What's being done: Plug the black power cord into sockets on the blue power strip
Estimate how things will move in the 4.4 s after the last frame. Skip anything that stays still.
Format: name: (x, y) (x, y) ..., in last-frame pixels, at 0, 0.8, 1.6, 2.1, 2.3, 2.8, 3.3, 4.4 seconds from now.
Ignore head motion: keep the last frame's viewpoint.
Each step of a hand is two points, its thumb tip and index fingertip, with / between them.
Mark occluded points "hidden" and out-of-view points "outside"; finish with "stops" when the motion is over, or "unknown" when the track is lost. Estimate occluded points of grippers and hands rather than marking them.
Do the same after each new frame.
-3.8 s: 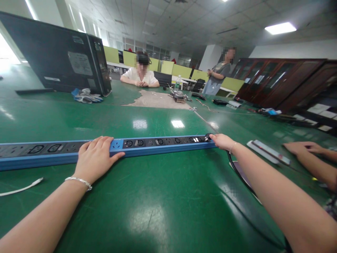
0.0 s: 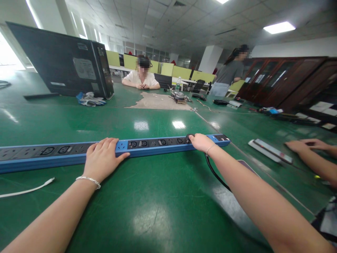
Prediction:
black power cord with plug: (212, 169) hidden (208, 175) (216, 172) (217, 170) (215, 175) (187, 183) (173, 182)

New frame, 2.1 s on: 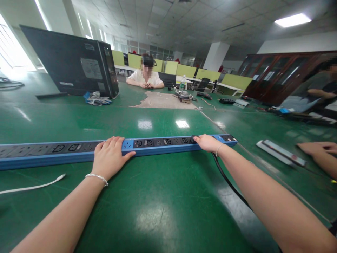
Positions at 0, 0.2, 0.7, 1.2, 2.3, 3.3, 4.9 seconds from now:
black power cord with plug: (222, 174) (224, 172) (222, 176) (193, 183) (178, 182) (176, 186) hidden
right hand: (193, 138)/(197, 144) (193, 137)/(198, 143) (195, 136)/(197, 146) (164, 134)/(166, 147) (158, 141)/(158, 136) (158, 140)/(157, 139) unknown

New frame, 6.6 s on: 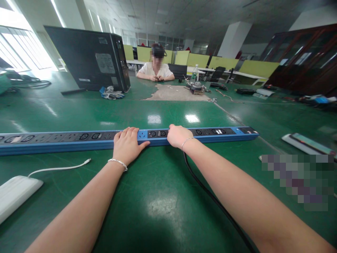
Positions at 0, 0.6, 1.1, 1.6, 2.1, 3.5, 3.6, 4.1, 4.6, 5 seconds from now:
black power cord with plug: (198, 181) (201, 180) (194, 181) (190, 177) (188, 179) (185, 185) (185, 185) (178, 184) (179, 184) (180, 178)
right hand: (171, 133)/(170, 133) (171, 135)/(169, 135) (170, 132)/(169, 130) (171, 133)/(170, 130) (173, 128)/(169, 131) (191, 132)/(187, 128) stops

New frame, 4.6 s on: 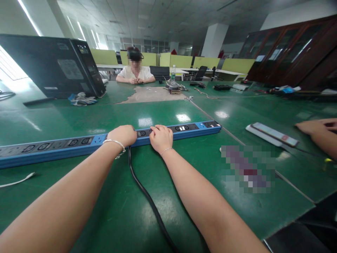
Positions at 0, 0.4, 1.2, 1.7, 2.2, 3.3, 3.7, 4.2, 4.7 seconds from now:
black power cord with plug: (141, 186) (133, 180) (87, 193) (95, 193) (94, 194) (94, 191) (94, 190) (95, 193) (94, 193)
left hand: (135, 133)/(133, 135) (132, 113)/(130, 114) (91, 132)/(90, 130) (98, 133)/(99, 133) (102, 136)/(102, 135) (103, 136)/(104, 136) (103, 136)/(99, 139) (103, 137)/(97, 139) (103, 136)/(101, 137)

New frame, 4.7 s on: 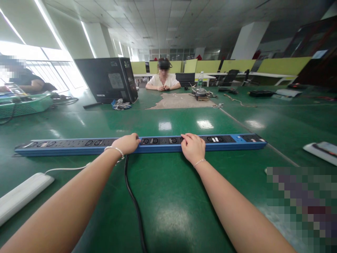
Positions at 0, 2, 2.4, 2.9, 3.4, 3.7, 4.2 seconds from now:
black power cord with plug: (130, 190) hidden (99, 192) (99, 194) (101, 195) (100, 194) (104, 195)

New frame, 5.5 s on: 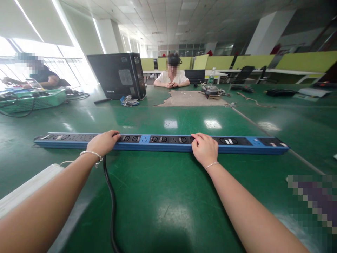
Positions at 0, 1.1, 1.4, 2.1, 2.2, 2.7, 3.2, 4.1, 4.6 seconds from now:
black power cord with plug: (111, 188) (116, 187) (126, 187) (126, 187) (126, 188) (129, 191) (128, 189) (126, 187) (125, 182)
left hand: (120, 134)/(119, 135) (132, 129)/(133, 132) (144, 134)/(143, 137) (146, 134)/(144, 138) (147, 135)/(144, 137) (147, 135)/(143, 136) (148, 135)/(143, 136) (147, 135)/(142, 136) (145, 119)/(141, 122)

